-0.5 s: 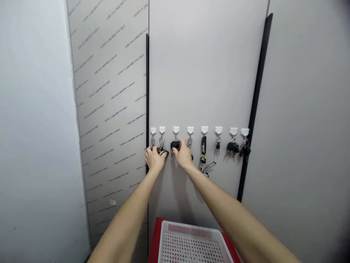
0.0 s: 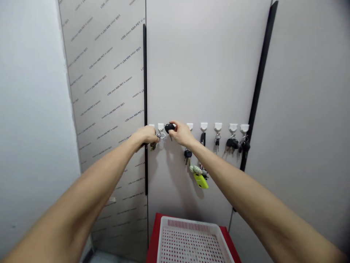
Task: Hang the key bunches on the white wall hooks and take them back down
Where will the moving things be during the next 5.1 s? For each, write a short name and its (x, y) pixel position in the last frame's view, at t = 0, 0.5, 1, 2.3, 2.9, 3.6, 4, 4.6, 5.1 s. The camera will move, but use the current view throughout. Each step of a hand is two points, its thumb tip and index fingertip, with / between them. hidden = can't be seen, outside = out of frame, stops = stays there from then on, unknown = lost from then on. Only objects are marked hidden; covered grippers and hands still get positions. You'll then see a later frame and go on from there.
silver clip bunch with black and metal keys: (153, 140) (153, 125) (173, 175) (186, 241) stops
key bunch with wheel and olive charms: (159, 137) (154, 136) (170, 189) (236, 259) stops
small ring of black-headed keys: (170, 129) (165, 137) (188, 196) (219, 252) hidden hidden hidden hidden hidden
black keys on long silver clasp: (188, 153) (188, 153) (188, 153) (181, 185) (172, 245) stops
black strap keychain with neon yellow tag: (201, 170) (201, 170) (201, 170) (213, 210) outside stops
slim bunch of black keys: (217, 143) (217, 143) (217, 143) (217, 143) (217, 143) (222, 125) (241, 136) (227, 162) (180, 230)
wide bunch of black-headed keys: (232, 144) (232, 144) (232, 144) (232, 144) (232, 144) (238, 128) (243, 135) (225, 167) (183, 233)
bunch of oval black keys: (244, 145) (244, 145) (244, 145) (244, 145) (244, 145) (244, 145) (244, 145) (245, 145) (217, 194)
left hand: (157, 140)/(154, 139) (152, 127)/(150, 125) (172, 177)/(173, 178) (190, 174)/(189, 174) (195, 213)/(196, 213) (225, 131)/(225, 134) (251, 139)/(253, 139) (223, 166)/(224, 168) (181, 234)/(183, 237)
right hand: (172, 131)/(170, 123) (167, 139)/(164, 134) (191, 200)/(183, 193) (211, 180)/(213, 187) (225, 203)/(219, 202) (249, 129)/(245, 130) (250, 131)/(248, 135) (251, 146)/(250, 148) (220, 191)/(218, 191)

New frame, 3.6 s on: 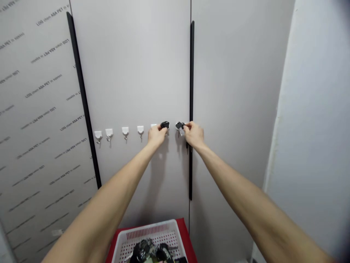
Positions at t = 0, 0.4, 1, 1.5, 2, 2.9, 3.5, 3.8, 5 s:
black keys on long silver clasp: (137, 254) (137, 254) (137, 254) (137, 254) (137, 254) (137, 254) (136, 259) (132, 249) (155, 203)
slim bunch of black keys: (165, 126) (176, 135) (156, 163) (126, 244) outside stops
wide bunch of black-headed keys: (180, 127) (182, 133) (160, 167) (133, 244) (130, 248) stops
bunch of oval black keys: (189, 145) (189, 145) (186, 141) (163, 192) (157, 239) stops
left hand: (166, 131)/(167, 134) (184, 137)/(186, 137) (159, 167)/(161, 168) (129, 249)/(133, 249) (134, 222)/(135, 227) (140, 199)/(141, 223) (136, 253)/(139, 250) (131, 243)/(132, 235) (152, 197)/(155, 194)
right hand: (185, 127)/(184, 128) (185, 129)/(186, 132) (189, 142)/(190, 143) (165, 189)/(164, 190) (152, 209)/(155, 223) (147, 197)/(152, 219) (159, 239)/(156, 242) (158, 236)/(156, 241) (151, 195)/(153, 193)

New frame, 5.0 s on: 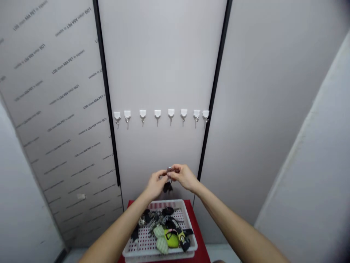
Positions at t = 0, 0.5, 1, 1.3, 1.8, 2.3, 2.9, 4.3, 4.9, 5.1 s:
black keys on long silver clasp: (168, 183) (206, 135) (205, 138) stops
bunch of oval black keys: (168, 211) (168, 211) (168, 211) (168, 211) (167, 212) (167, 213) (162, 203) (195, 131) stops
left hand: (168, 176)/(171, 175) (202, 140)/(205, 133) (174, 171)/(177, 167) (150, 211)/(154, 206) (150, 218)/(155, 213) (151, 220)/(155, 215) (159, 203)/(161, 195) (156, 191)/(159, 185) (152, 218)/(155, 212) (153, 223)/(155, 212)
right hand: (168, 174)/(169, 173) (207, 124)/(213, 123) (204, 143)/(204, 140) (168, 207)/(164, 205) (170, 209)/(168, 210) (169, 214)/(171, 213) (166, 197)/(166, 201) (183, 170)/(179, 166) (161, 218)/(162, 215) (161, 216)/(160, 217)

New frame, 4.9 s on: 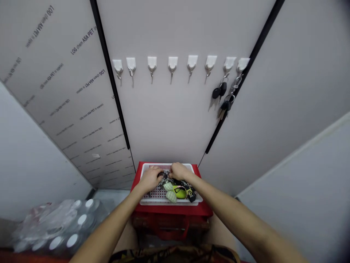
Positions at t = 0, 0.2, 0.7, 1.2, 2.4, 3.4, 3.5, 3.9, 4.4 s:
silver clip bunch with black and metal keys: (164, 176) (164, 175) (159, 169) (171, 159) hidden (201, 102) stops
black strap keychain with neon yellow tag: (180, 192) (180, 192) (180, 192) (180, 192) (180, 192) (182, 192) (183, 188) (188, 162) (188, 129)
left hand: (163, 177)/(165, 173) (163, 180)/(165, 173) (161, 165)/(161, 163) (171, 157)/(170, 152) (189, 127)/(193, 115) (165, 182)/(168, 179) (170, 177)/(173, 172) (192, 152)/(194, 151) (194, 109)/(193, 113)
right hand: (170, 177)/(171, 175) (170, 176)/(169, 177) (166, 171)/(162, 169) (173, 150)/(172, 151) unknown

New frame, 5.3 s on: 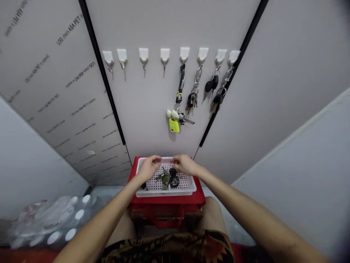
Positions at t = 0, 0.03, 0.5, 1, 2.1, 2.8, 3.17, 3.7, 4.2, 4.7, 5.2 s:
key bunch with wheel and olive charms: (170, 180) (170, 180) (166, 179) (158, 173) (157, 172) (158, 175) (159, 178) (162, 177) (159, 179) (162, 174) (160, 166)
small ring of black-headed keys: (173, 172) (173, 172) (171, 174) (169, 151) (164, 83) stops
left hand: (160, 163)/(163, 158) (160, 166)/(163, 162) (159, 176)/(164, 173) (154, 166)/(157, 162) (155, 105)/(154, 98) (155, 168)/(158, 164) (155, 167)/(157, 166) (157, 171)/(159, 163) (153, 177)/(158, 173) (155, 165)/(157, 165) (154, 159)/(155, 158)
right hand: (175, 164)/(171, 162) (176, 167)/(171, 165) (170, 173)/(168, 173) (173, 146)/(175, 148) (170, 83)/(170, 77) (162, 171)/(157, 170) (163, 172)/(161, 172) (166, 164)/(164, 162) (161, 178)/(157, 173) (164, 165)/(164, 167) (163, 159)/(164, 159)

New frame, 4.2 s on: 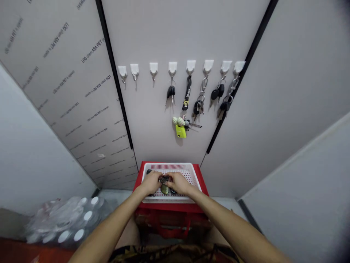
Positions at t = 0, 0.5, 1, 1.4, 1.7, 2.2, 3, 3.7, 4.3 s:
key bunch with wheel and olive charms: (165, 185) (169, 180) (167, 172) (167, 171) (166, 171) (163, 164) (157, 158) (160, 156) (155, 164)
left hand: (159, 184)/(164, 180) (161, 171)/(163, 171) (161, 165)/(161, 163) (165, 171)/(166, 165) (167, 169)/(166, 163) (161, 159)/(162, 152) (159, 152)/(161, 150) (160, 151)/(160, 150) (158, 152)/(157, 148)
right hand: (167, 184)/(163, 179) (170, 171)/(171, 173) (170, 165)/(171, 166) (169, 163)/(172, 163) (171, 162)/(173, 161) (171, 158)/(170, 155) (162, 157)/(156, 147) (164, 145)/(166, 145) (160, 158)/(160, 156)

